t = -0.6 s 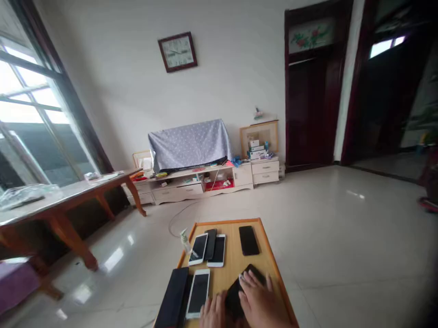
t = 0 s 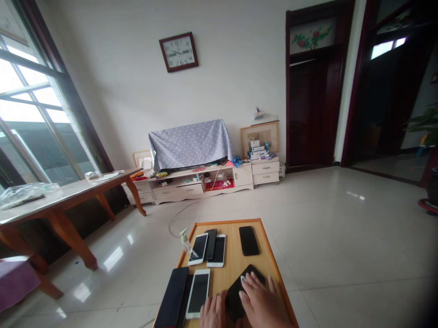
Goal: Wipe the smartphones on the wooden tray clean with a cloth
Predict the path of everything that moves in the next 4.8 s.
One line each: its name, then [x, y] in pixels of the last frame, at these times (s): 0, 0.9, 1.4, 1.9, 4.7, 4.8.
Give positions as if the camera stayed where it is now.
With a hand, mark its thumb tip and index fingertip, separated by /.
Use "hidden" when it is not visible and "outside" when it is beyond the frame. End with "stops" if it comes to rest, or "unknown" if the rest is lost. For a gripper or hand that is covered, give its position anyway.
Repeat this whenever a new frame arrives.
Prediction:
small white cloth: [243, 280] hidden hidden [236, 300] [233, 291] [233, 290]
left hand: [234, 325]/[226, 292] [226, 319]/[226, 294] stops
right hand: [243, 293]/[239, 281] [229, 324]/[223, 312] [231, 327]/[226, 312] [235, 322]/[230, 306] [235, 309]/[230, 292] [231, 317]/[224, 300]

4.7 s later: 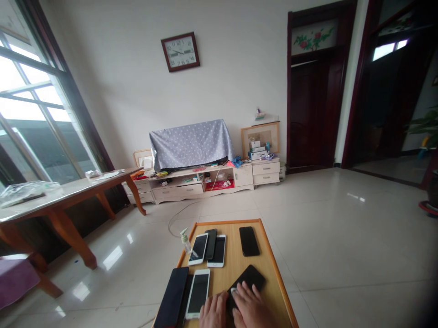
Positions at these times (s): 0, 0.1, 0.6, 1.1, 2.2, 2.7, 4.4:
black smartphone: [245, 287] [245, 287] [245, 288] [245, 288] [248, 290] [256, 290] [256, 246]
small white cloth: [233, 292] [233, 290] [234, 284] [234, 278] outside outside [266, 273]
left hand: [226, 318]/[227, 295] [225, 318]/[227, 295] [226, 319]/[227, 294] [234, 321]/[228, 292] [243, 316]/[230, 290] [254, 312]/[242, 294] [256, 255]/[253, 254]
right hand: [235, 310]/[231, 293] [231, 318]/[224, 301] [232, 313]/[225, 294] [238, 296]/[231, 278] [252, 313]/[254, 322] [256, 306]/[262, 324] [264, 261]/[262, 265]

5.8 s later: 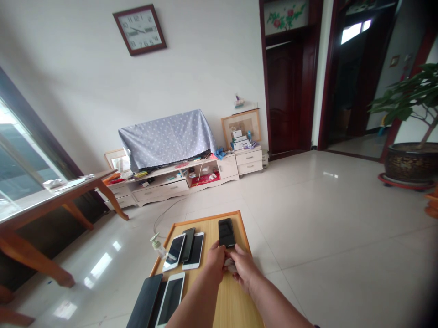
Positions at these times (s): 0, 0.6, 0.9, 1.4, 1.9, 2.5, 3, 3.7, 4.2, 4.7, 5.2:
white smartphone: [170, 301] [170, 301] [170, 301] [170, 301] [171, 303] [177, 290] [186, 286] [206, 297] [210, 291] [209, 301] [201, 313]
small white cloth: [230, 264] [231, 263] [230, 272] [232, 281] [224, 303] [225, 303] [225, 299] [227, 296] [225, 296] [220, 300] [208, 326]
left hand: [226, 241]/[226, 244] [229, 244]/[228, 246] [229, 247]/[228, 248] [202, 283]/[200, 274] [177, 312]/[167, 297] [172, 310]/[175, 295] [177, 295]/[181, 287] [194, 292]/[199, 291] [213, 315]/[206, 289] [206, 327]/[205, 298] outside
right hand: [227, 251]/[231, 245] [227, 252]/[228, 249] [226, 258]/[226, 257] [229, 268]/[230, 263] [220, 283]/[221, 287] [219, 284]/[222, 289] [220, 282]/[222, 286] [222, 278]/[224, 283] [221, 278]/[223, 285] [217, 286]/[220, 284] outside/[208, 312]

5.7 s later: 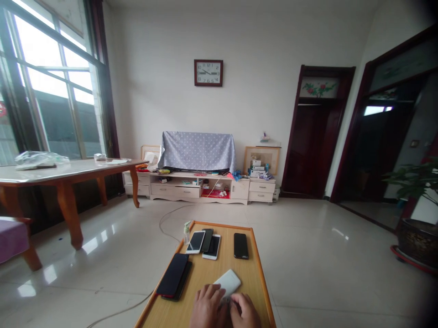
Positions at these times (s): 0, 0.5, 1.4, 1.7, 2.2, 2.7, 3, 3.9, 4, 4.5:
white smartphone: [225, 286] [220, 286] [220, 283] [216, 285] stops
small white cloth: [233, 282] [227, 280] [213, 287] [224, 276] [224, 276] [225, 277] [209, 292] [229, 277] [214, 289] [222, 280]
left hand: [224, 306]/[226, 295] [214, 306]/[211, 284] [210, 302]/[210, 291] stops
right hand: [231, 301]/[229, 302] [231, 281]/[229, 282] [214, 293]/[213, 288] [218, 290]/[217, 281] [220, 287]/[220, 278] [219, 290]/[219, 282] [207, 305]/[206, 294] [222, 286]/[224, 279] [212, 296]/[213, 288] [215, 291]/[217, 283]

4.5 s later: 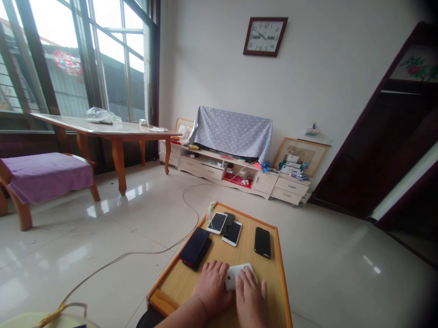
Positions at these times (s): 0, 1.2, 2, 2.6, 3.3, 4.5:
small white cloth: [244, 271] [228, 264] [242, 260] [243, 259] [248, 259] [228, 265]
left hand: [232, 290]/[230, 275] [229, 279]/[225, 257] [226, 282]/[225, 256] [226, 282]/[226, 261] [226, 283]/[227, 264] [227, 276]/[228, 265]
right hand: [236, 279]/[237, 270] [229, 273]/[224, 263] [237, 267]/[234, 259] [241, 264]/[240, 257] [244, 269]/[244, 260] [225, 278]/[223, 266]

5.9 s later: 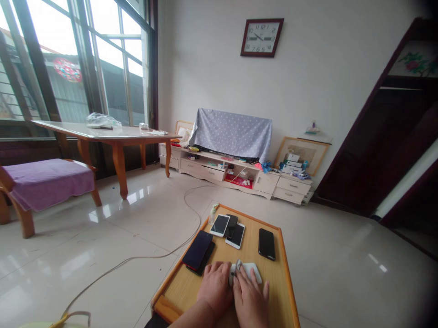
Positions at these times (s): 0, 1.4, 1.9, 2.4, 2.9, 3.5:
small white cloth: [238, 268] [247, 264] [248, 263] [250, 265] [251, 272] [252, 270]
right hand: [236, 282]/[234, 270] [242, 277]/[242, 266] [244, 276]/[243, 266] [245, 283]/[245, 272] [247, 290]/[247, 278] [247, 289]/[247, 276]

